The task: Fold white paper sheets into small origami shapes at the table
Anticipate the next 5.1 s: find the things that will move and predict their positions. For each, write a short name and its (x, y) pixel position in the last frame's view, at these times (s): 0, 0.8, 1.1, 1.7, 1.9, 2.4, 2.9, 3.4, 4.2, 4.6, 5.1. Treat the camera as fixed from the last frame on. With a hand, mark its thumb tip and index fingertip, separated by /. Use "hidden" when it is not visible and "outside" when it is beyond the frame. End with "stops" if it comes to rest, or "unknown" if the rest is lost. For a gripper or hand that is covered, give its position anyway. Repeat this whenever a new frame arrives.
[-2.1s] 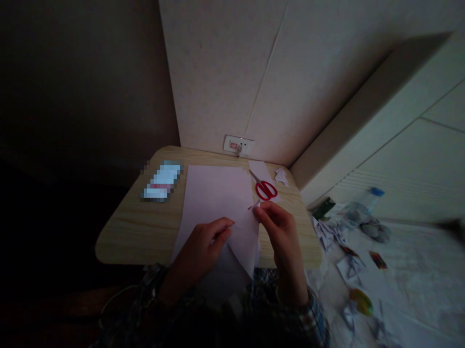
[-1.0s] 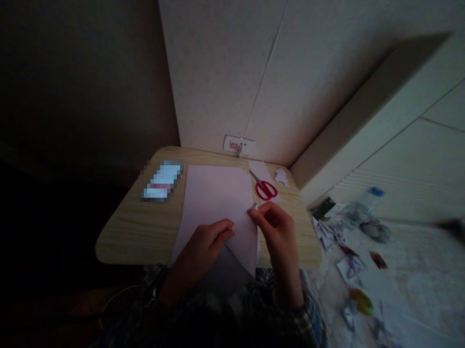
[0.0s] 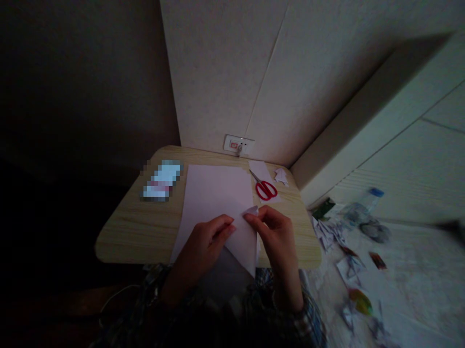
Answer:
folded white paper sheet: (243, 242) (242, 243) (242, 244) (243, 243) (242, 243) (236, 240) (235, 241) (236, 244) (233, 246) (234, 245) (233, 242)
left hand: (235, 225)/(237, 233) (233, 229)/(238, 236) (233, 230)/(238, 237) (234, 231)/(239, 238) (233, 230)/(236, 238) (228, 224)/(232, 232) (230, 221)/(230, 235) (232, 224)/(233, 238) (229, 224)/(230, 236) (230, 224)/(230, 236) (227, 219)/(227, 233)
right hand: (245, 215)/(252, 225) (249, 211)/(251, 213) (251, 211)/(260, 219) (255, 208)/(256, 212) (259, 207)/(258, 211) (243, 215)/(246, 221) (241, 216)/(251, 226) (241, 216)/(247, 223) (246, 212)/(250, 215) (247, 210)/(247, 215) (239, 213)/(248, 226)

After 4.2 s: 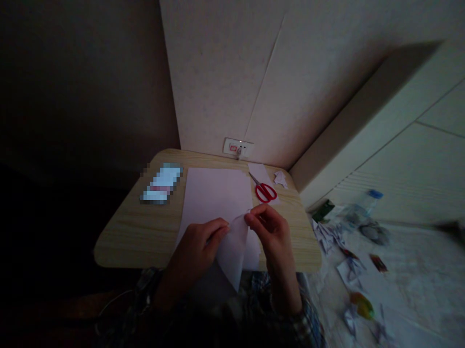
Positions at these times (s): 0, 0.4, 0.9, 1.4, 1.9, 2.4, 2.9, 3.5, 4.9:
folded white paper sheet: (232, 249) (233, 249) (232, 245) (232, 241) (228, 247) (226, 248) (226, 248) (225, 246) (236, 210)
left hand: (228, 227)/(229, 239) (229, 227)/(230, 239) (227, 222)/(226, 236) (226, 221)/(226, 234) (233, 217)/(231, 218) (232, 213)/(229, 218) (232, 209)/(228, 215) (230, 200)/(228, 200) (213, 202)/(214, 205)
right hand: (245, 215)/(249, 218) (246, 213)/(246, 218) (238, 217)/(247, 229) (236, 219)/(242, 229) (232, 221)/(238, 232) (230, 222)/(237, 233) (230, 222)/(237, 233) (233, 214)/(237, 223) (265, 204)/(259, 206)

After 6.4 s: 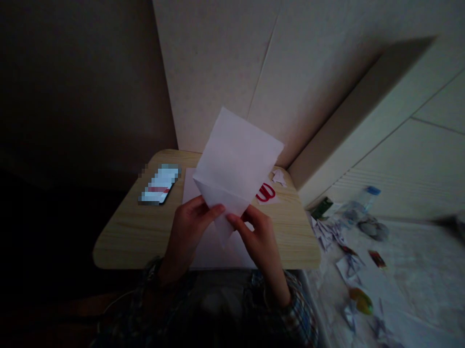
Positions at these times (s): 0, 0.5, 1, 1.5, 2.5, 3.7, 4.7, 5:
folded white paper sheet: (234, 174) (234, 179) (239, 184) (232, 187) (234, 187) (232, 221) (238, 233) (235, 213)
left hand: (227, 205)/(225, 199) (208, 195)/(205, 197) (184, 185)/(181, 184) (203, 191)/(197, 191) (210, 196)/(206, 198) (222, 209)/(220, 213) (224, 210)/(224, 221) (214, 199)/(216, 204)
right hand: (229, 214)/(229, 221) (229, 218)/(234, 230) (233, 220)/(237, 231) (231, 221)/(234, 231) (230, 222)/(234, 232) (265, 205)/(261, 202) (269, 212)/(260, 213) (286, 201)/(273, 191)

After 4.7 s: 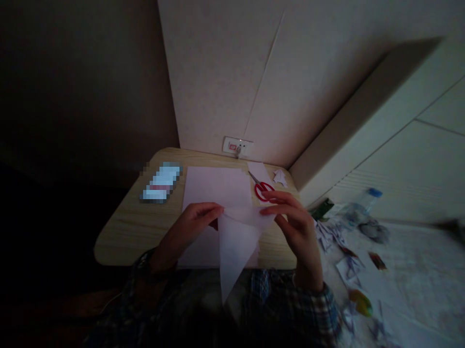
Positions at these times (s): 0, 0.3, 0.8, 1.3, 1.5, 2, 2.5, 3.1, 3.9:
folded white paper sheet: (240, 232) (236, 213) (240, 206) (244, 214) (244, 213) (242, 213) (244, 215) (234, 214) (222, 219)
left hand: (226, 209)/(226, 220) (216, 198)/(218, 203) (216, 199)/(220, 201) (226, 208)/(226, 212) (226, 211)/(226, 216) (226, 210)/(223, 217) (227, 220)/(222, 218) (229, 216)/(226, 216) (232, 215)/(225, 212)
right hand: (270, 212)/(261, 213) (287, 201)/(275, 191) (258, 203)/(260, 209) (255, 204)/(259, 207) (259, 203)/(264, 198) (254, 207)/(255, 217) (256, 207)/(259, 219) (246, 212)/(248, 221) (239, 222)/(243, 232)

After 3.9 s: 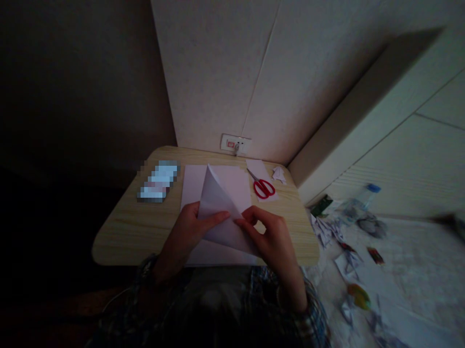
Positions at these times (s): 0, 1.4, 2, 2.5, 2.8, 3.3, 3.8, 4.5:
folded white paper sheet: (219, 217) (224, 222) (220, 229) (220, 230) (236, 211) (233, 205) (231, 228) (235, 240)
left hand: (230, 213)/(223, 210) (234, 213)/(229, 211) (217, 197)/(213, 193) (208, 186)/(203, 187) (225, 206)/(222, 201) (208, 189)/(205, 193) (225, 210)/(224, 211) (240, 218)/(237, 220)
right hand: (237, 220)/(242, 230) (239, 215)/(242, 229) (234, 222)/(236, 234) (233, 224)/(235, 236) (253, 206)/(253, 217) (243, 210)/(246, 225) (291, 204)/(286, 205) (243, 214)/(244, 219)

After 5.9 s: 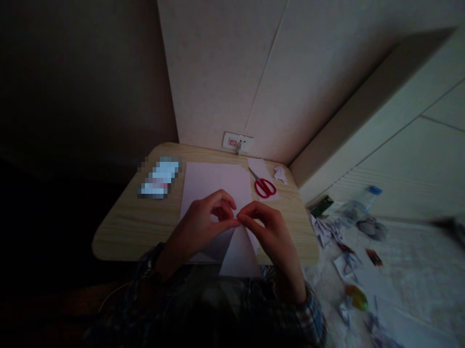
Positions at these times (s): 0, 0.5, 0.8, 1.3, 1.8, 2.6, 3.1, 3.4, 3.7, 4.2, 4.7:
folded white paper sheet: (234, 247) (233, 240) (233, 239) (235, 236) (235, 220) (240, 201) (231, 195) (230, 195) (238, 203) stops
left hand: (242, 221)/(234, 211) (239, 214)/(233, 212) (237, 212)/(234, 216) (237, 212)/(236, 215) (231, 201)/(229, 203) (239, 213)/(232, 209) (222, 201)/(214, 212) (219, 200)/(214, 204) (229, 211)/(226, 212) stops
right hand: (238, 215)/(239, 221) (239, 215)/(239, 218) (240, 216)/(240, 221) (240, 213)/(241, 217) (241, 202)/(243, 206) (272, 192)/(270, 195) (267, 194)/(262, 203) (266, 198)/(264, 208) (250, 206)/(251, 212) (247, 208)/(250, 213) (245, 211)/(244, 209)

